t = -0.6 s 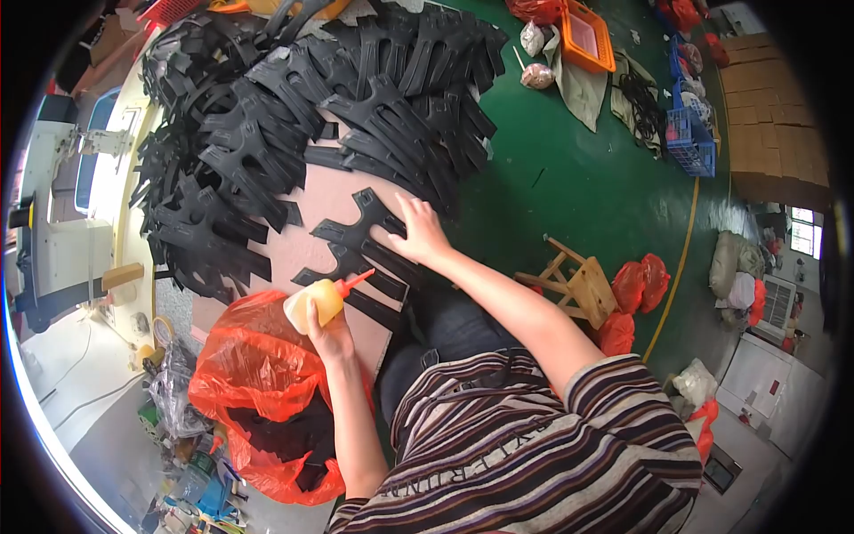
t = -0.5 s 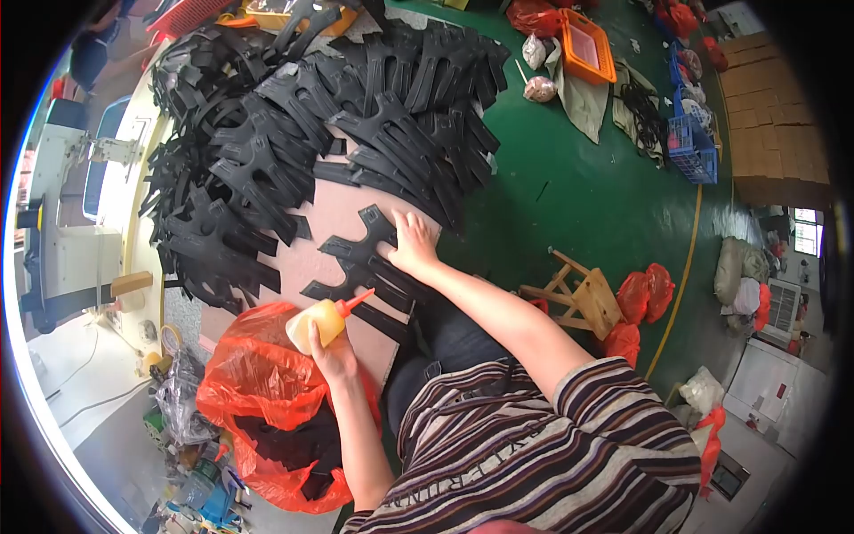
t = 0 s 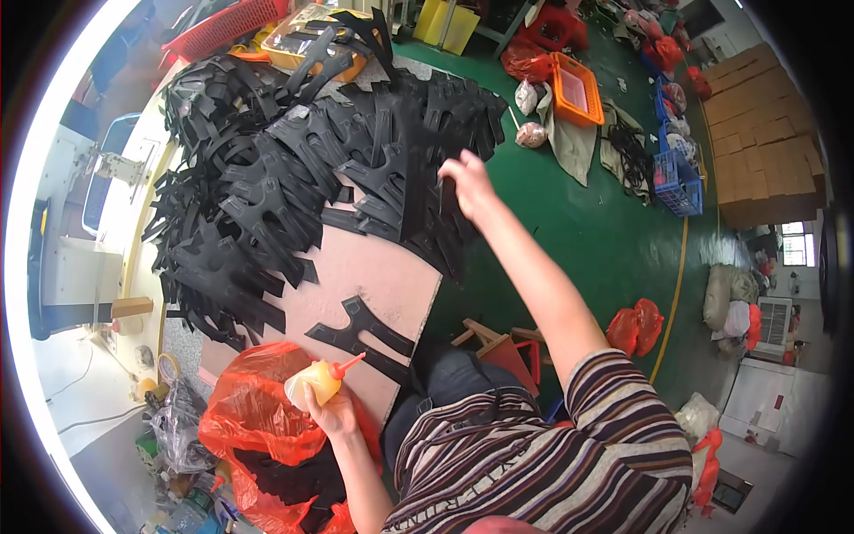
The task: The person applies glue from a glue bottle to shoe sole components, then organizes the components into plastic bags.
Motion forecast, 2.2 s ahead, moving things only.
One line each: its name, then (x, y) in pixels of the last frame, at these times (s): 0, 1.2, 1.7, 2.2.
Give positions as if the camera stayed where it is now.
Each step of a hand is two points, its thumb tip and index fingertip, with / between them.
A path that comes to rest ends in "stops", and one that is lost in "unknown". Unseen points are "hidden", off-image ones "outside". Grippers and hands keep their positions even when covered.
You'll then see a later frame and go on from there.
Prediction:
yellow glue bottle with red nozzle: (316, 383) (272, 376) (277, 347) (290, 321)
black H-shaped shoe component: (355, 335) (351, 338) (366, 313) (373, 304)
left hand: (304, 387)/(307, 366) (265, 376)/(262, 363) (274, 342)/(263, 339) (292, 312)/(279, 312)
right hand: (439, 168)/(450, 164) (375, 333)/(350, 327) (388, 309)/(389, 289) (396, 307)/(402, 287)

